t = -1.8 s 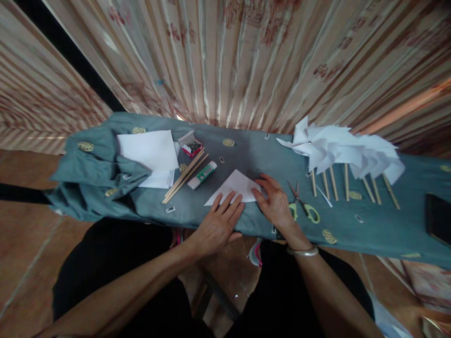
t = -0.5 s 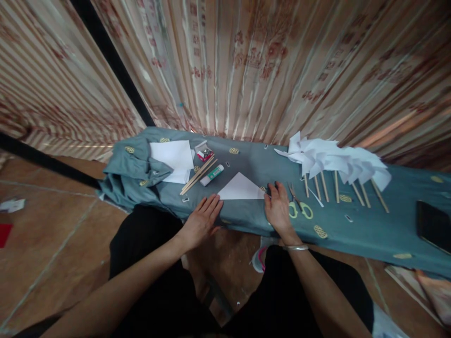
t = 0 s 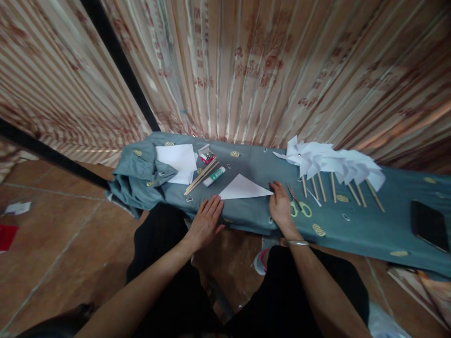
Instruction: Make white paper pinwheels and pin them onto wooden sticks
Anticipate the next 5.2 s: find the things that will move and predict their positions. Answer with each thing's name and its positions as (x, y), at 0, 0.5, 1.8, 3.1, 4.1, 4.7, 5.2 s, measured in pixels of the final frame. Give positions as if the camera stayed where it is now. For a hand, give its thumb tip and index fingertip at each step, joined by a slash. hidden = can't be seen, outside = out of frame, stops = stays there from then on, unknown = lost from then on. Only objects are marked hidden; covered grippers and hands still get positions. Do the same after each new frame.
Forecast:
creased white paper square: (242, 189) (244, 186) (248, 189) (252, 197) (249, 198) stops
left hand: (222, 222)/(224, 203) (228, 221)/(231, 204) (234, 206)/(237, 192) (228, 206)/(243, 193) (231, 202)/(232, 205) (246, 218)/(256, 205) unknown
right hand: (272, 195)/(268, 183) (261, 184)/(265, 170) (270, 191)/(266, 190) (253, 211)/(246, 206) (262, 206)/(260, 209) (262, 200)/(262, 204) (261, 197)/(262, 201)

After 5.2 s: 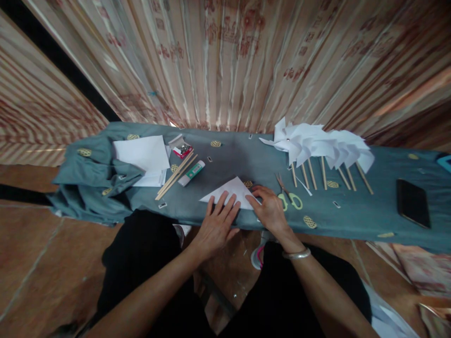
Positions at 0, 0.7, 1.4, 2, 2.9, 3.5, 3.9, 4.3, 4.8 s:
creased white paper square: (232, 194) (232, 194) (232, 195) (232, 194) (234, 198) (235, 197) (235, 199) (237, 200) (243, 186)
right hand: (247, 194)/(249, 198) (246, 194)/(249, 197) (244, 196)/(247, 192) (242, 203)/(246, 190) (262, 209)/(258, 199) (263, 202)/(260, 194) (254, 203)/(255, 203) (254, 204)/(256, 206) (263, 197)/(265, 198)

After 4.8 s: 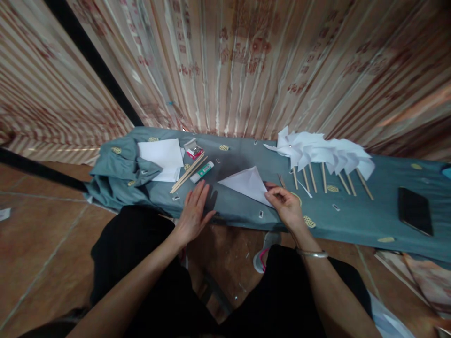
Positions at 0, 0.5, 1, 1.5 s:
left hand: (214, 209)/(211, 185) (233, 191)/(242, 171) (233, 193)/(238, 189) (236, 192)/(236, 185)
right hand: (265, 194)/(267, 196) (258, 189)/(259, 189) (255, 182)/(255, 183) (261, 173)/(262, 177)

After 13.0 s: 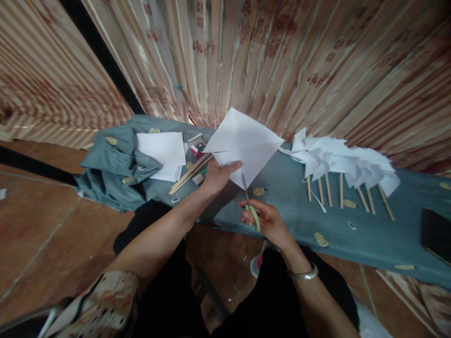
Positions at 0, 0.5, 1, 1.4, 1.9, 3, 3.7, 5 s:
creased white paper square: (242, 146) (243, 149) (245, 150) (248, 153) (250, 157) (252, 162) (238, 149) (278, 153)
green-handled scissors: (249, 205) (249, 203) (250, 201) (252, 201) (253, 200) (255, 200) (254, 201) (306, 182)
left hand: (243, 163)/(237, 163) (245, 165)/(239, 162) (243, 167)/(239, 164) (247, 171)/(242, 169) (249, 174)/(242, 169) (251, 178)/(245, 175) (239, 164)/(232, 158) (263, 179)/(263, 170)
right hand: (240, 213)/(239, 208) (240, 212)/(240, 206) (241, 210)/(241, 205) (242, 208)/(241, 203) (244, 206)/(240, 202) (244, 206)/(245, 208) (248, 212)/(245, 209) (288, 178)/(293, 178)

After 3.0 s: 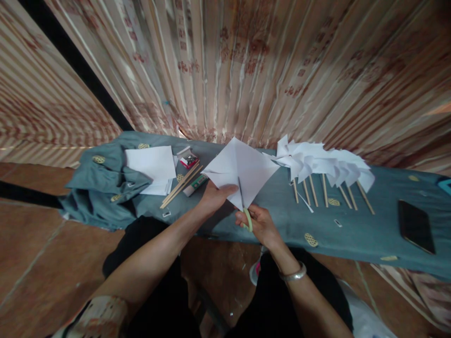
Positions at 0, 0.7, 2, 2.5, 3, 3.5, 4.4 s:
creased white paper square: (239, 172) (225, 161) (262, 161) (231, 153) (225, 150) (233, 155) (232, 154)
green-handled scissors: (245, 207) (243, 209) (289, 186) (257, 195) (239, 210) stops
left hand: (238, 187)/(233, 185) (227, 174)/(220, 168) (249, 188)/(249, 179) (230, 172)/(226, 170) (225, 170)/(220, 170) (230, 174)/(224, 176) (229, 173)/(224, 174)
right hand: (234, 214)/(237, 216) (237, 220)/(236, 217) (273, 185)/(279, 184) (250, 192)/(244, 193) (232, 215)/(226, 212) (234, 213)/(228, 209) (231, 215)/(229, 211)

